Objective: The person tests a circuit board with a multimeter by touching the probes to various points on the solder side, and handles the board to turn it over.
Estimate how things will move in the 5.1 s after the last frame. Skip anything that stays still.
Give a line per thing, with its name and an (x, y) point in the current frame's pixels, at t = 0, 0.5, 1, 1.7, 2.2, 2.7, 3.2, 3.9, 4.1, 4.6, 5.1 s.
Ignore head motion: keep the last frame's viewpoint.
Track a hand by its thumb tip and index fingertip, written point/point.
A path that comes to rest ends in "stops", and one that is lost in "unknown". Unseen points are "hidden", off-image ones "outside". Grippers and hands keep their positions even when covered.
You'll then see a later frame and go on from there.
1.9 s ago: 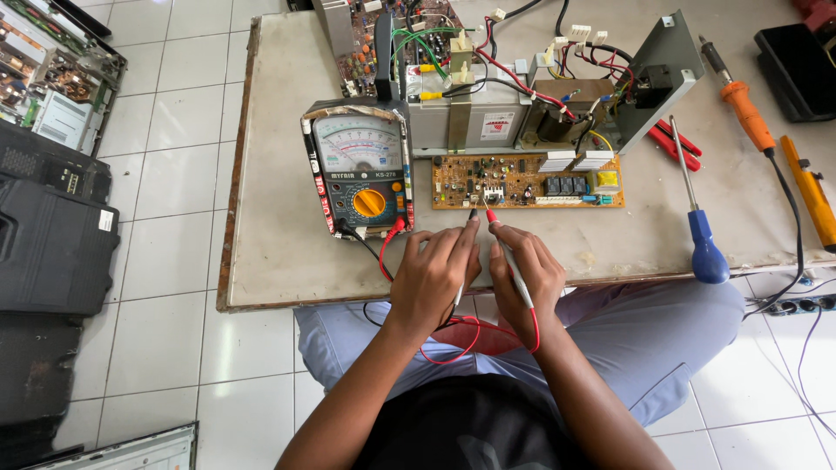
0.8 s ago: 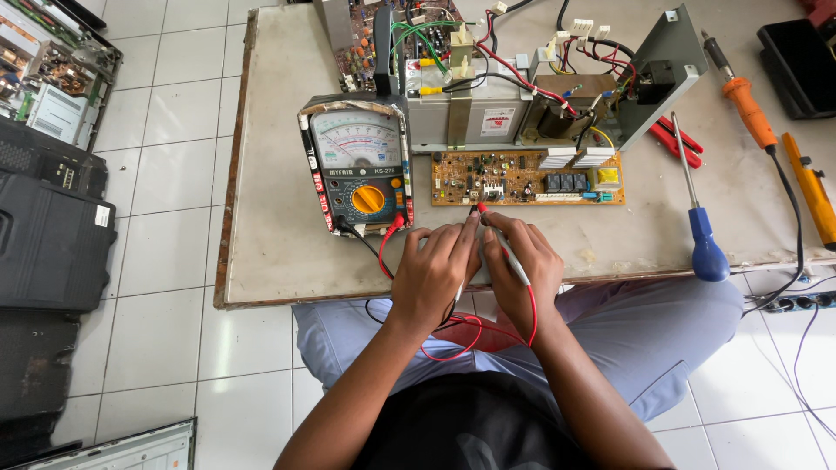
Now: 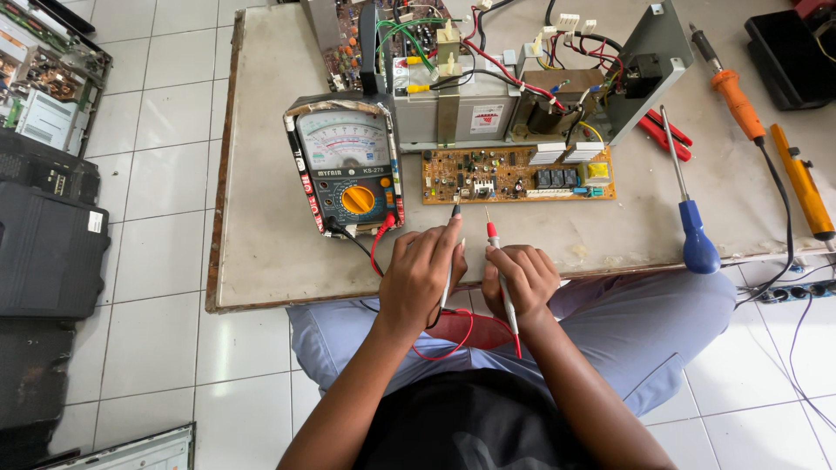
red multimeter probe: (502, 274) (496, 274) (495, 275) (496, 276) (658, 236) (637, 180) (641, 195) (636, 198) (635, 198) (633, 199) (684, 191)
right hand: (492, 262)/(486, 249) (488, 266)/(481, 254) (487, 267)/(479, 256) (485, 269)/(481, 260) (624, 217)/(623, 202) (634, 170)/(607, 166) (632, 179)/(611, 171) (622, 182)/(609, 172) (624, 182)/(609, 171) (622, 184)/(607, 173) (666, 172)/(647, 169)

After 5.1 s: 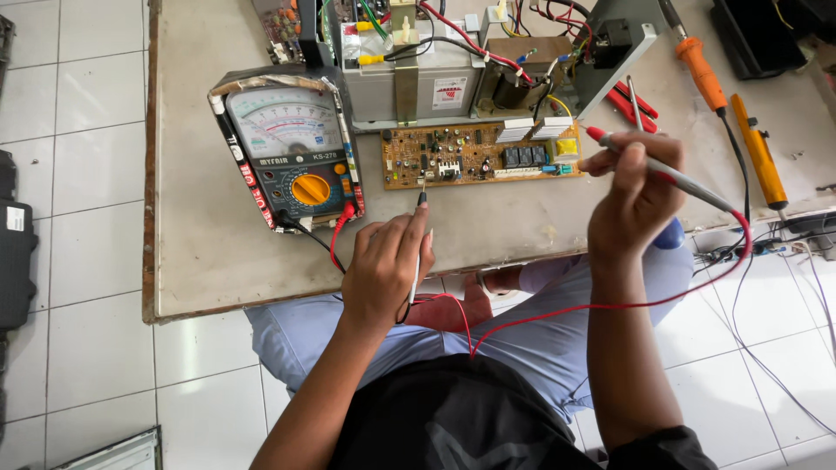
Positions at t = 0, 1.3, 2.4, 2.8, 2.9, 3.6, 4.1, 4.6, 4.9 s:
red multimeter probe: (656, 168) (586, 181) (586, 180) (586, 180) (586, 180) (586, 178) (586, 179) (607, 215) (576, 215)
black multimeter probe: (417, 248) (418, 248) (481, 238) (483, 239) (483, 241) (477, 242) (476, 247) (458, 264) (458, 264)
left hand: (427, 233)/(426, 208) (429, 235)/(427, 204) (489, 234)/(490, 206) (488, 234)/(487, 207) (487, 234)/(486, 207) (483, 234)/(481, 206) (481, 238)/(478, 209) (472, 251)/(476, 224) (473, 253)/(476, 225)
right hand: (639, 149)/(619, 146) (573, 165)/(559, 154) (573, 163)/(560, 151) (574, 163)/(560, 150) (574, 163)/(561, 151) (574, 163)/(560, 151) (574, 162)/(559, 149) (595, 198)/(574, 190) (559, 200)/(541, 197)

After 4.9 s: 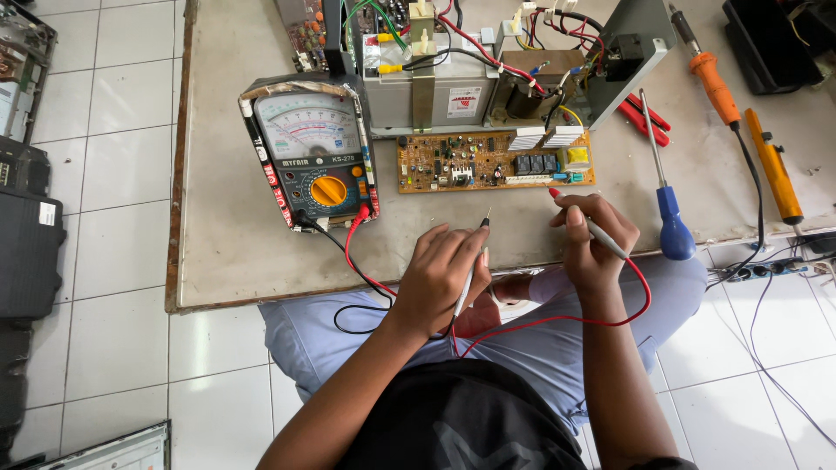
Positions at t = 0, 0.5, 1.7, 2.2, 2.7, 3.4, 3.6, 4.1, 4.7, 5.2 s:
long circuit board, brown top and green solder side: (495, 162) (495, 162) (511, 185) (511, 165) (508, 145) (501, 139) (504, 142) (513, 164) (515, 83) (525, 52)
red multimeter probe: (588, 223) (637, 197) (652, 205) (681, 181) (679, 140) (655, 133) (668, 134) (657, 159) (696, 84) (706, 52)
black multimeter probe: (470, 268) (425, 241) (410, 255) (412, 236) (437, 193) (459, 190) (454, 198) (427, 220) (395, 97) (410, 75)
left hand: (484, 257)/(489, 230) (456, 244)/(428, 193) (430, 230)/(397, 214) (430, 220)/(393, 200) (459, 181)/(417, 144) (474, 182)/(441, 133) (471, 191)/(437, 141) (445, 205)/(404, 163) (412, 52)/(388, 16) (436, 20)/(425, 3)
right hand: (571, 208)/(554, 205) (630, 200)/(620, 187) (588, 196)/(637, 204) (620, 167)/(664, 185) (621, 128)/(665, 144) (602, 120)/(639, 137) (608, 119)/(644, 139) (627, 135)/(643, 159) (642, 81)/(685, 87) (642, 66)/(692, 58)

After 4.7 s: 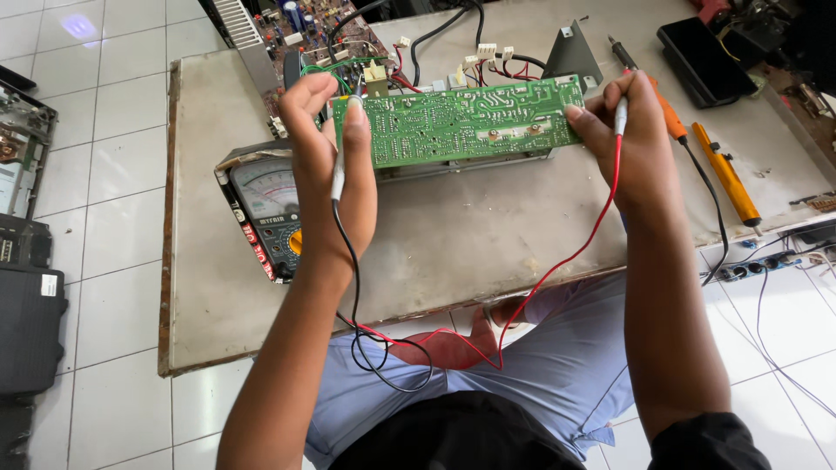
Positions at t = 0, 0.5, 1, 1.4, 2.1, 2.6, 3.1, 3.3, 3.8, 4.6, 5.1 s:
long circuit board, brown top and green solder side: (460, 123) (449, 101) (459, 91) (459, 81) (449, 104) (455, 135) (460, 209) (460, 215) stops
red multimeter probe: (622, 107) (624, 79) (636, 69) (639, 70) (625, 102) (621, 140) (593, 202) (588, 214) (579, 224) (713, 100) (596, 37)
black multimeter probe: (344, 150) (351, 132) (402, 100) (383, 122) (366, 159) (364, 196) (374, 247) (353, 289) (217, 221) (182, 138) (274, 86)
analog multimeter with orange dial: (272, 214) (272, 214) (272, 214) (272, 214) (272, 214) (272, 214) (272, 214) (272, 214) (298, 211) (247, 220) (247, 220)
left hand: (351, 113)/(330, 83) (363, 88)/(358, 71) (418, 74)/(414, 64) (395, 77)/(394, 59) (376, 132)/(374, 96) (369, 169)/(377, 134) (380, 216)/(398, 183) (365, 258)/(378, 208) (191, 190)/(216, 174) (161, 113)/(210, 116) (266, 68)/(313, 60)
right hand: (576, 108)/(613, 111) (573, 96)/(613, 85) (583, 86)/(627, 80) (578, 87)/(624, 90) (577, 95)/(612, 121) (569, 135)/(608, 151) (556, 197)/(585, 209) (552, 211)/(575, 224) (537, 230)/(574, 233) (674, 71)/(680, 104) (584, 14)/(534, 58)

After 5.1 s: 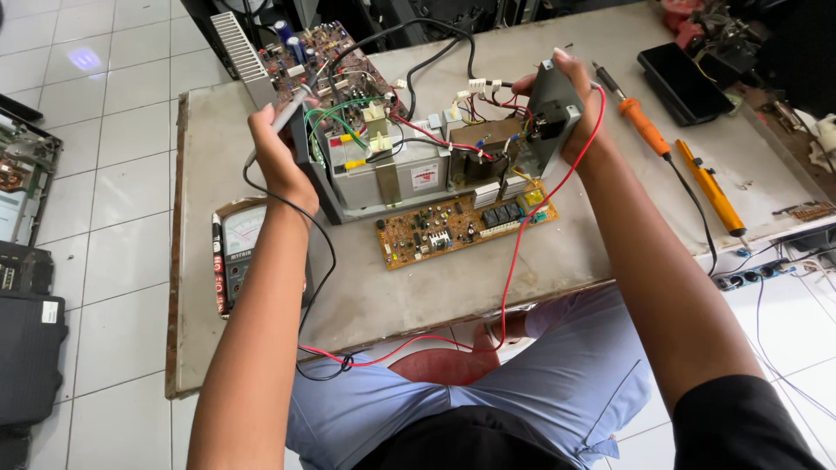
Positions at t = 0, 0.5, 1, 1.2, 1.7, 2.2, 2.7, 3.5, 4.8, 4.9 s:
long circuit board, brown top and green solder side: (466, 223) (466, 223) (466, 223) (468, 258) (475, 275) (462, 244) (439, 174) (436, 174) (457, 208) (451, 201)
red multimeter probe: (577, 70) (600, 118) (676, 183) (630, 271) (610, 275) (596, 263) (573, 130) (571, 146) (600, 155) (596, 155)
black multimeter probe: (277, 124) (284, 148) (230, 304) (350, 347) (360, 350) (327, 272) (310, 196) (293, 180) (285, 217) (286, 228)
open metal chassis with battery and transformer: (441, 154) (448, 185) (426, 180) stops
left hand: (269, 108)/(313, 99) (269, 145)/(310, 129) (212, 255)/(197, 227) (368, 319)/(380, 298) (402, 323)/(392, 300) (371, 233)/(349, 237) (345, 161)/(322, 165) (334, 155)/(308, 126) (337, 185)/(303, 131) (365, 239)/(324, 152)
right hand: (564, 51)/(521, 90) (577, 96)/(571, 115) (648, 165)/(652, 168) (595, 271)/(630, 271) (566, 269)/(596, 282) (524, 252)/(585, 259) (511, 222)/(565, 144) (520, 232)/(560, 154) (559, 224)/(599, 162) (554, 228)/(587, 164)

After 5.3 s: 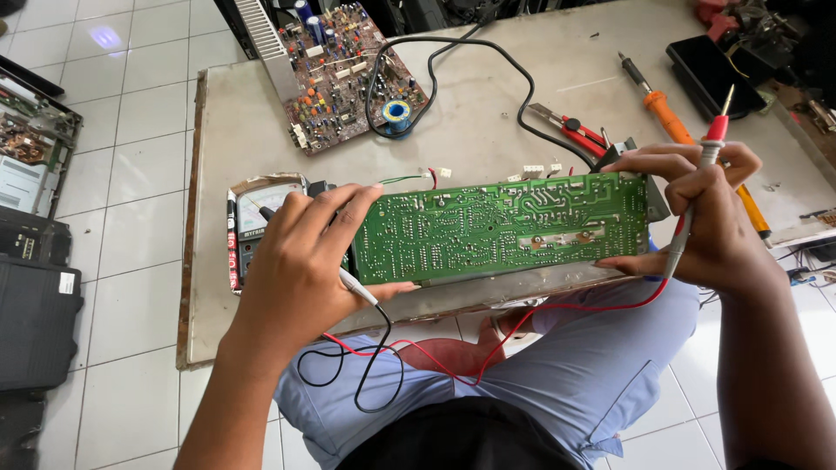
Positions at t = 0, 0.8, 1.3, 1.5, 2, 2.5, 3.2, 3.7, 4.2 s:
long circuit board, brown top and green solder side: (499, 230) (492, 206) (497, 229) (500, 233) (501, 237) (495, 254) (507, 187) (498, 216) (487, 210)
red multimeter probe: (695, 196) (652, 164) (667, 199) (668, 214) (672, 219) (667, 271) (679, 147) (688, 174) (654, 163)
black multimeter probe: (321, 260) (322, 250) (322, 261) (322, 265) (316, 272) (306, 284) (323, 206) (327, 237) (320, 257)
left hand: (416, 286)/(373, 188) (405, 267)/(361, 167) (406, 279)/(368, 193) (410, 271)/(365, 195) (411, 281)/(359, 209) (400, 287)/(361, 225) (421, 243)/(380, 153) (398, 263)/(371, 172) (405, 275)/(364, 180)
right hand: (603, 266)/(675, 210) (621, 235)/(653, 176) (596, 284)/(649, 214) (591, 279)/(655, 226) (587, 265)/(657, 230) (572, 273)/(623, 261) (606, 222)/(638, 130) (600, 229)/(670, 191) (592, 204)/(651, 175)

